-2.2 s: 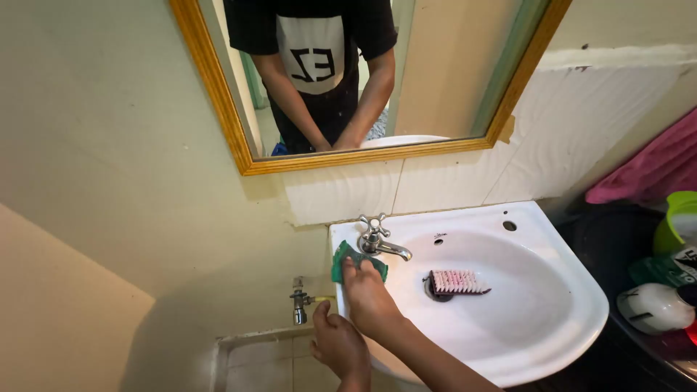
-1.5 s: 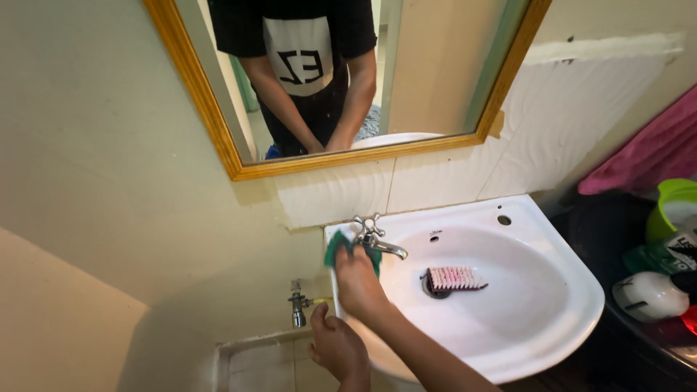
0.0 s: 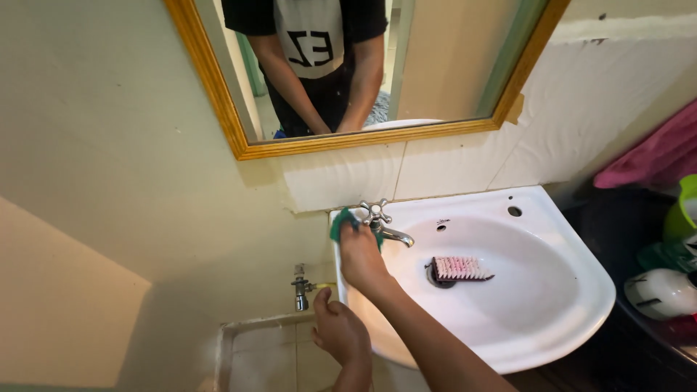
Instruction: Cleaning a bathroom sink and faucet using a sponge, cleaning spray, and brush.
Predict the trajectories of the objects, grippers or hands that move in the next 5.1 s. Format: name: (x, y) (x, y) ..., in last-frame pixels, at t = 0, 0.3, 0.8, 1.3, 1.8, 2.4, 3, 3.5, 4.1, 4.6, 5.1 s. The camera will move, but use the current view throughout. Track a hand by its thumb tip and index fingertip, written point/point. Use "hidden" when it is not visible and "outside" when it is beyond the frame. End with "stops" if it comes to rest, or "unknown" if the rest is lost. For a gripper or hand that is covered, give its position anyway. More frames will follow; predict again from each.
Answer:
green scouring pad: (351, 225) (355, 250) (352, 240) (349, 221) (348, 222) (343, 258) (536, 321) (363, 337) (376, 335) (423, 354) (516, 340)
left hand: (330, 303)/(327, 290) (330, 303)/(327, 289) (330, 303)/(327, 291) (329, 303)/(326, 290) (326, 306)/(322, 294) (326, 306)/(324, 294) (326, 306)/(340, 297) (317, 294)/(333, 296) (325, 278)/(333, 286) (336, 282)/(336, 293) (337, 280)/(333, 290)
right hand: (351, 251)/(346, 238) (355, 275)/(351, 254) (354, 266)/(348, 246) (351, 252)/(344, 236) (340, 248)/(340, 232) (355, 282)/(348, 264) (555, 343)/(546, 315) (374, 363)/(366, 343) (392, 362)/(369, 337) (431, 373)/(412, 356) (515, 368)/(497, 337)

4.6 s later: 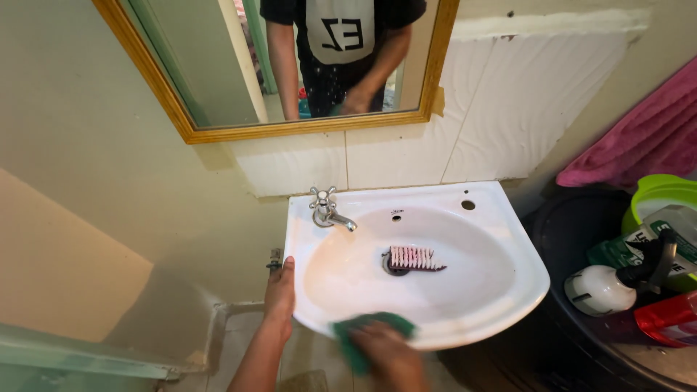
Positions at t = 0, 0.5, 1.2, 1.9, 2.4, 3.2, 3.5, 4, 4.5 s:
green scouring pad: (368, 332) (449, 323) (451, 326) (454, 326) (382, 320) (338, 313) (334, 317) (337, 328) (318, 328)
right hand: (373, 350)/(357, 333) (445, 349)/(431, 318) (449, 344)/(439, 319) (446, 351)/(441, 317) (364, 355)/(362, 316) (352, 345)/(335, 313) (355, 345)/(336, 322) (345, 343)/(331, 321) (328, 346)/(311, 320)

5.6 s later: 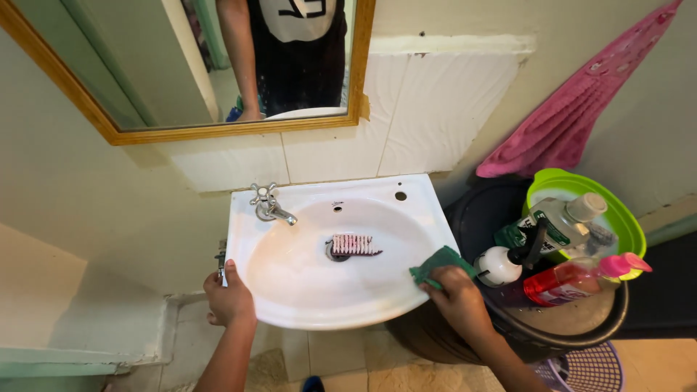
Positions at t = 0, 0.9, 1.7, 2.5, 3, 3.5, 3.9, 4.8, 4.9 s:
green scouring pad: (441, 267) (347, 312) (380, 303) (442, 262) (412, 291) (379, 308) (363, 313) (445, 263) (429, 289)
left hand: (231, 263)/(216, 276) (231, 264)/(218, 276) (229, 268)/(217, 281) (286, 298)/(286, 282) (278, 304)/(282, 284) (255, 293)/(258, 277) (192, 288)/(191, 272) (186, 275)/(182, 258) (185, 290)/(180, 273)
right hand: (423, 298)/(425, 285) (334, 338)/(339, 328) (371, 344)/(373, 334) (425, 291)/(425, 284) (396, 328)/(399, 318) (418, 296)/(424, 285) (377, 327)/(376, 314) (424, 293)/(427, 285) (426, 282)/(431, 273)

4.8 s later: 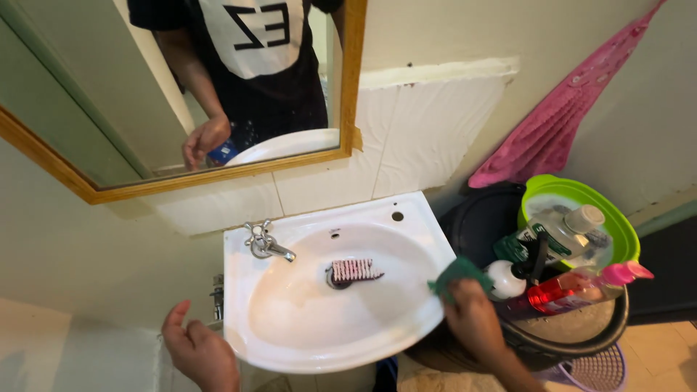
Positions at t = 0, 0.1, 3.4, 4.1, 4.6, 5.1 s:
green scouring pad: (458, 277) (446, 306) (403, 206) (367, 216) (329, 225) (353, 221)
left hand: (193, 326)/(186, 307) (193, 342)/(185, 322) unknown
right hand: (440, 310)/(443, 301) (442, 299)/(445, 289) (388, 222)/(387, 210) (358, 225)/(359, 214) (321, 237)/(318, 227) (354, 229)/(351, 219)

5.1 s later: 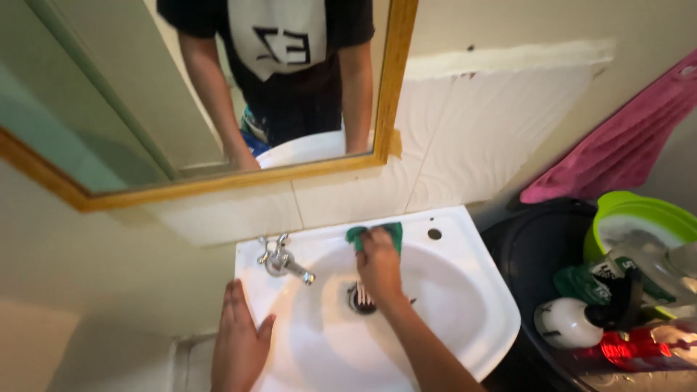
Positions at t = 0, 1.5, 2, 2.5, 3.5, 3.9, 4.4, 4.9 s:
green scouring pad: (377, 236) (439, 238) (436, 232) (436, 237) (442, 242) (447, 240) (429, 227) (450, 222)
left hand: (274, 317)/(234, 281) (275, 314)/(234, 278) (276, 314)/(234, 280) (277, 312)/(236, 278) (278, 309)/(253, 275) stops
right hand: (378, 245)/(375, 234) (428, 250)/(422, 237) (428, 241)/(422, 229) (429, 247)/(421, 236) (437, 248)/(426, 237) (441, 249)/(430, 236) (428, 239)/(416, 228) (450, 231)/(442, 222)

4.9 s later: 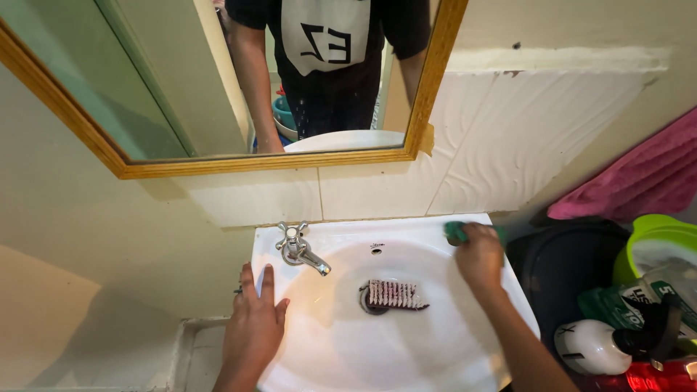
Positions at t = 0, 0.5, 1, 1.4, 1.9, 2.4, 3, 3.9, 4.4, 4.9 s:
green scouring pad: (470, 233) (456, 241) (448, 241) (457, 240) (452, 242) (457, 236) (462, 250) (470, 252) (468, 253) (438, 237)
right hand: (469, 243)/(462, 233) (454, 247)/(446, 239) (456, 249)/(447, 237) (454, 247)/(443, 237) (453, 247)/(443, 237) (457, 244)/(447, 232) (464, 267)/(448, 254) (473, 273)/(460, 244) (475, 273)/(456, 245) (417, 252)/(416, 232)

